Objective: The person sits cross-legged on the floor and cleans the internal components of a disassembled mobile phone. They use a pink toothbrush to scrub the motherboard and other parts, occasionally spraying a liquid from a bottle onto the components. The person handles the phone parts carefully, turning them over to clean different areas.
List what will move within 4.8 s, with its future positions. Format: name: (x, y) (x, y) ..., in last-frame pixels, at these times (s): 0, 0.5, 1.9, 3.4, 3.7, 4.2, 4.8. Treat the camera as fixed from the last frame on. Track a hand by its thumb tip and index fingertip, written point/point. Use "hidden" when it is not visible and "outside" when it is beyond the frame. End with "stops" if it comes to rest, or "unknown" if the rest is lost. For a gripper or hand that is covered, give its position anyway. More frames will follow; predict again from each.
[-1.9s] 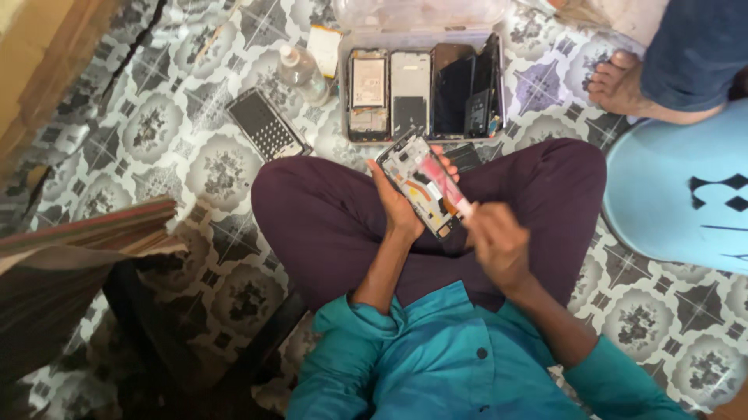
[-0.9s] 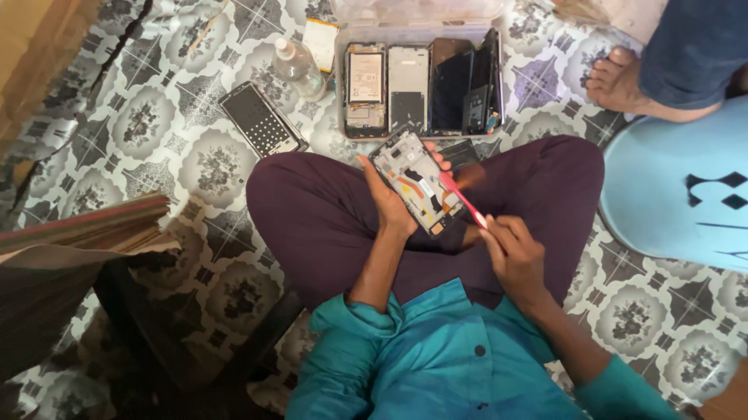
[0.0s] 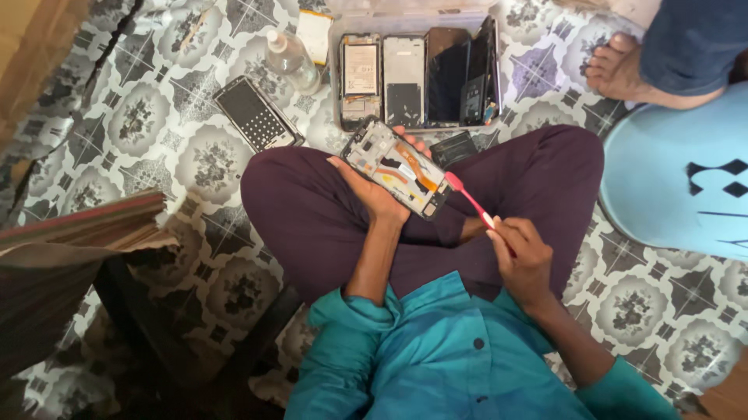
disassembled phone chassis with orange ribbon cable: (396, 168) (397, 165) (407, 170) (402, 168) (399, 169) (400, 171) (411, 173)
pink toothbrush: (480, 211) (479, 213) (459, 216) (456, 206) (447, 224) (448, 230) (442, 203)
left hand: (329, 160)/(398, 131) (329, 155)/(400, 128) (343, 145)/(418, 136) (337, 152)/(408, 131) (335, 154)/(405, 133) (335, 154)/(404, 134) (347, 155)/(416, 137)
right hand: (493, 232)/(495, 222) (496, 233)/(496, 224) (481, 214)/(482, 207) (479, 215)/(476, 206) (463, 241)/(464, 227) (462, 246)/(463, 236) (462, 222)/(460, 219)

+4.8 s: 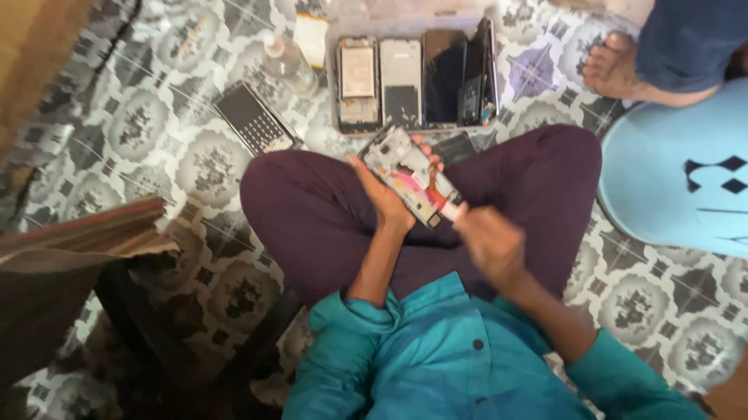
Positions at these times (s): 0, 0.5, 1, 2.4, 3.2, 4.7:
pink toothbrush: (442, 204) (453, 189) (457, 183) (480, 188) (454, 213) (470, 190)
left hand: (347, 157)/(415, 139) (351, 157)/(417, 139) (352, 155)/(415, 139) (350, 154)/(418, 138) (358, 154)/(435, 145) (358, 152)/(431, 145)
right hand: (461, 223)/(459, 220) (469, 209)/(466, 210) (474, 203)/(474, 199) (496, 204)/(500, 194) (477, 226)/(480, 219) (489, 203)/(493, 207)

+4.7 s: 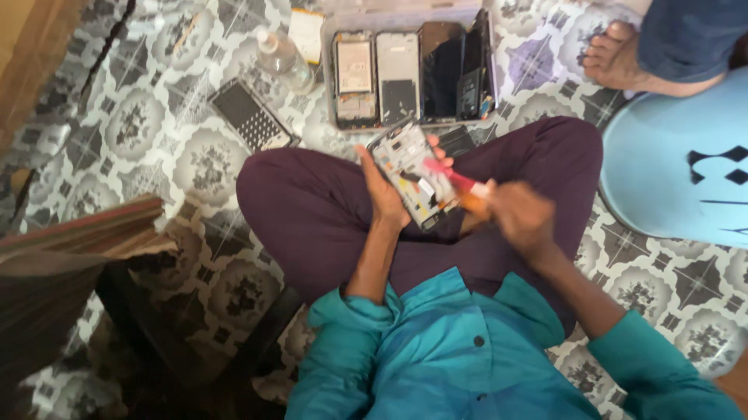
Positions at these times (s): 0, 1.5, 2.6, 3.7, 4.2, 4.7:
disassembled phone chassis with orange ribbon cable: (414, 174) (401, 165) (410, 173) (416, 173) stops
pink toothbrush: (469, 184) (474, 200) (452, 178) (428, 194) (447, 170) (417, 193)
left hand: (354, 148)/(428, 139) (335, 155)/(408, 129) (348, 155)/(418, 140) (355, 155)/(429, 138) (360, 151)/(428, 136) (356, 156)/(429, 140)
right hand: (488, 197)/(492, 201) (487, 217)/(490, 213) (463, 195)/(466, 184) (444, 216)/(442, 210) (460, 190)/(456, 188) (434, 206)/(433, 201)

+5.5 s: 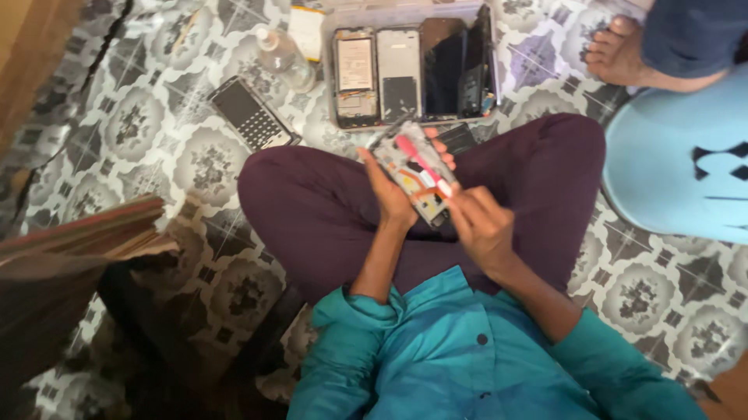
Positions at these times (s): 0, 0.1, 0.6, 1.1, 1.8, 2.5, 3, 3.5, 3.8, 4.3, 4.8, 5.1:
disassembled phone chassis with orange ribbon cable: (415, 171) (412, 171) (417, 172) (405, 168) (398, 167) (391, 168) (393, 168) (393, 165) (395, 167) (399, 166) stops
pink toothbrush: (436, 177) (430, 191) (440, 185) (471, 207) (488, 217) (472, 220) (481, 212) (482, 207) (465, 228) (475, 228) (492, 207) (485, 206)
left hand: (355, 150)/(428, 132) (350, 153)/(422, 132) (357, 152)/(429, 134) (342, 153)/(415, 130) (327, 155)/(404, 127) (318, 164)/(389, 129) (323, 165)/(392, 128) (322, 157)/(391, 123) (321, 160)/(390, 125) (327, 159)/(396, 124) (335, 151)/(409, 129) (338, 149)/(412, 131)
right hand: (451, 200)/(452, 193) (442, 208)/(444, 205) (451, 201)/(453, 201) (481, 227)/(483, 216) (496, 236)/(500, 228) (482, 243)/(484, 237) (491, 229)/(494, 224) (493, 224)/(495, 223) (474, 244)/(478, 234) (485, 246)/(489, 237) (514, 214)/(513, 196) (503, 209)/(504, 194)

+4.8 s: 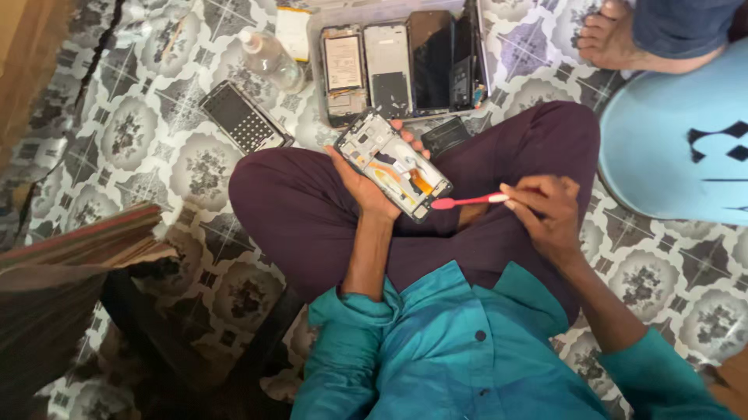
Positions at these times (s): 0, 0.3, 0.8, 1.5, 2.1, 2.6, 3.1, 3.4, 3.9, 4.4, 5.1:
pink toothbrush: (485, 199) (478, 199) (469, 205) (455, 202) (445, 210) (428, 197) (445, 193) (435, 191) (451, 177) (480, 204) (447, 178)
left hand: (324, 151)/(397, 125) (327, 148)/(400, 127) (337, 142)/(412, 129) (340, 141)/(415, 131) (332, 145)/(401, 125) (338, 147)/(409, 130) (334, 155)/(402, 132) (330, 154)/(400, 129) (336, 148)/(405, 128) (318, 159)/(388, 126) (337, 151)/(408, 131)
right hand: (507, 205)/(505, 188) (496, 200)/(496, 186) (488, 205)/(487, 191) (475, 205)/(473, 189) (470, 220)/(463, 204) (450, 214)/(448, 201) (461, 214)/(456, 211) (454, 213)/(451, 208) (472, 195)/(466, 194) (494, 219)/(495, 206) (466, 197)/(468, 193)

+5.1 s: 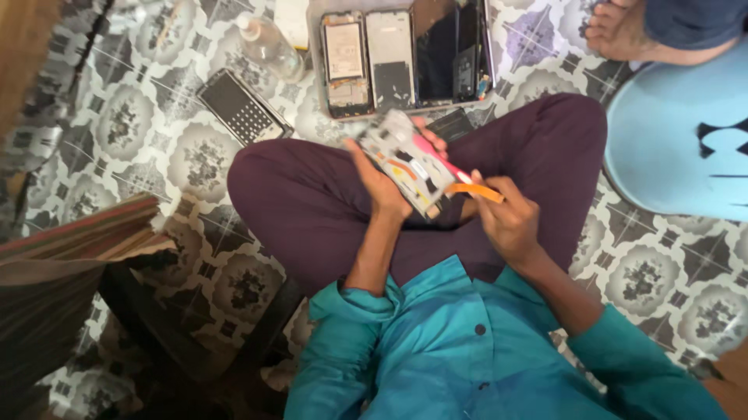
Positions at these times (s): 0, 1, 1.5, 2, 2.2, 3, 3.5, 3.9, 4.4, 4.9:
pink toothbrush: (456, 171) (418, 187) (444, 164) (446, 158) (427, 175) (419, 174) (419, 182) (449, 222) (466, 234) (479, 222)
left hand: (343, 141)/(418, 123) (353, 145)/(424, 122) (357, 140)/(428, 121) (362, 138)/(431, 119) (354, 143)/(428, 122) (357, 138)/(420, 117) (356, 137)/(422, 121) (342, 141)/(406, 117) (338, 142)/(393, 115) (327, 146)/(391, 114)
right hand: (474, 192)/(476, 187) (435, 207)/(433, 193) (458, 186)/(457, 171) (463, 178)/(464, 166) (446, 193)/(444, 189) (438, 198)/(437, 181) (435, 206)/(436, 188) (460, 241)/(461, 224) (482, 250)/(483, 238) (491, 238)/(494, 230)

